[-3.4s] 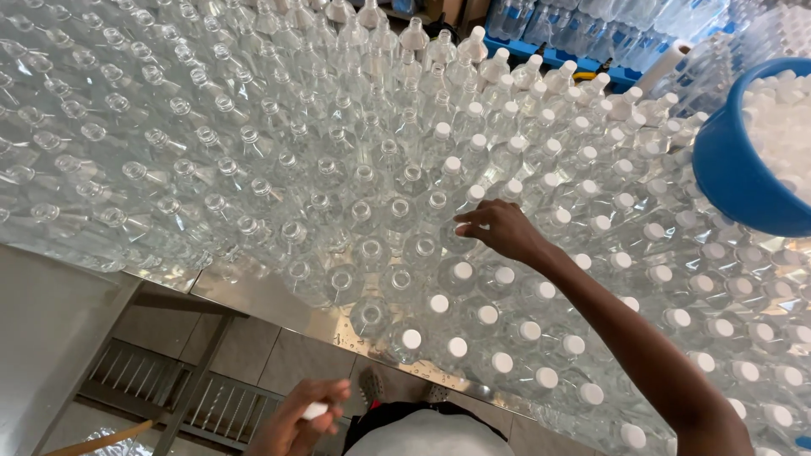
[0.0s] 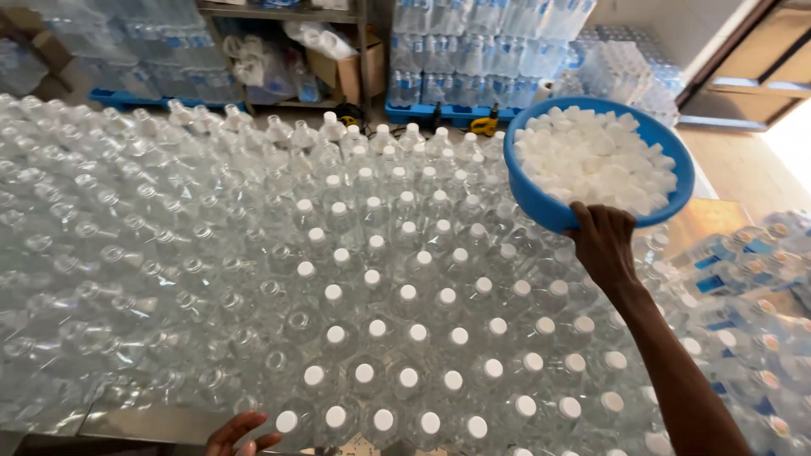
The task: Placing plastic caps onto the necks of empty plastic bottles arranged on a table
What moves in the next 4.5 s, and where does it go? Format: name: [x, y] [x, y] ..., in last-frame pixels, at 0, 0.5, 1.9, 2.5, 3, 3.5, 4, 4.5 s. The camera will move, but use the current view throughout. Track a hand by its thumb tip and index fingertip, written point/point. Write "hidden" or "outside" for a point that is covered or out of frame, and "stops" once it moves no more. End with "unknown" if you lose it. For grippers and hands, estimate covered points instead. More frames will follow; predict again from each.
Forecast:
blue plastic bowl of white caps: [598, 162] [484, 246] [437, 274] stops
handful of white caps: hidden hidden [449, 249] [262, 220] [41, 394] [60, 432] [86, 419] [84, 415]
white bottle cap: hidden hidden hidden hidden hidden hidden [102, 387] [246, 403]
left hand: [251, 445]/[251, 415] [334, 345]/[349, 323] [458, 261]/[461, 249] [256, 185]/[268, 190] [31, 362]/[50, 359] [68, 407]/[118, 389] [95, 388]/[150, 373] [93, 385]/[139, 368]
right hand: [567, 227]/[574, 209] [522, 332]/[509, 327] outside [378, 450]/[392, 426] [220, 448]/[210, 417] [71, 413]/[110, 379] [96, 402]/[120, 375] [239, 419]/[246, 386]

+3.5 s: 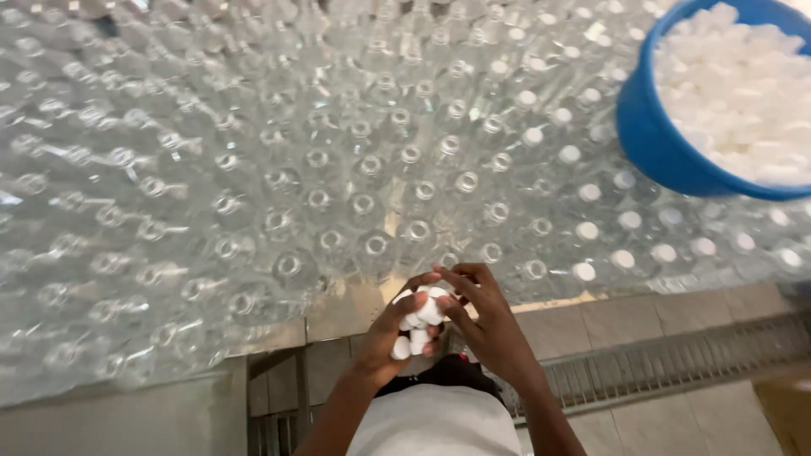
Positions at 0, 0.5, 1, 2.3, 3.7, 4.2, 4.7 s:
handful of white caps: [418, 320] [421, 309] [423, 305] [467, 314] [456, 318] [480, 319] [479, 321]
white bottle cap: hidden [459, 272] [541, 268] stops
left hand: [424, 297]/[438, 278] [424, 280]/[441, 262] [423, 277]/[435, 259] [461, 280]/[469, 262] [451, 287]/[460, 270] [479, 288]/[487, 269] [471, 284]/[486, 271]
right hand: [442, 299]/[434, 269] [456, 287]/[463, 260] [539, 283]/[529, 256] [500, 346]/[460, 333] [540, 225]/[531, 228] [532, 246]/[529, 238] [500, 294]/[483, 269]

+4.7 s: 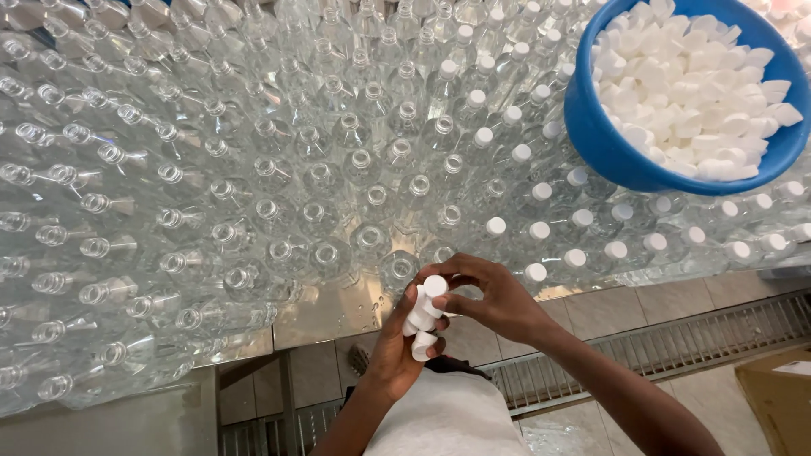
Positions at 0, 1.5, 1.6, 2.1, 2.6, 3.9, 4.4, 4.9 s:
handful of white caps: [422, 326] [415, 327] [419, 328] [419, 347] [400, 340] hidden [386, 343] [381, 340]
white bottle cap: [435, 286] [498, 178] stops
white bottle cap: hidden hidden hidden hidden hidden [418, 322] [453, 208] [450, 208]
left hand: [411, 289]/[432, 274] [415, 302]/[423, 274] [416, 302]/[426, 274] [418, 303]/[432, 298] [397, 310]/[416, 291] [437, 333]/[432, 299] [391, 314]/[407, 306] [377, 310]/[406, 301]
right hand: [435, 299]/[422, 274] [490, 182]/[489, 170] [479, 208]/[473, 184] [434, 330]/[419, 317] [439, 265]/[440, 247] [419, 339]/[410, 306] [440, 216]/[442, 206] [444, 208]/[445, 212]

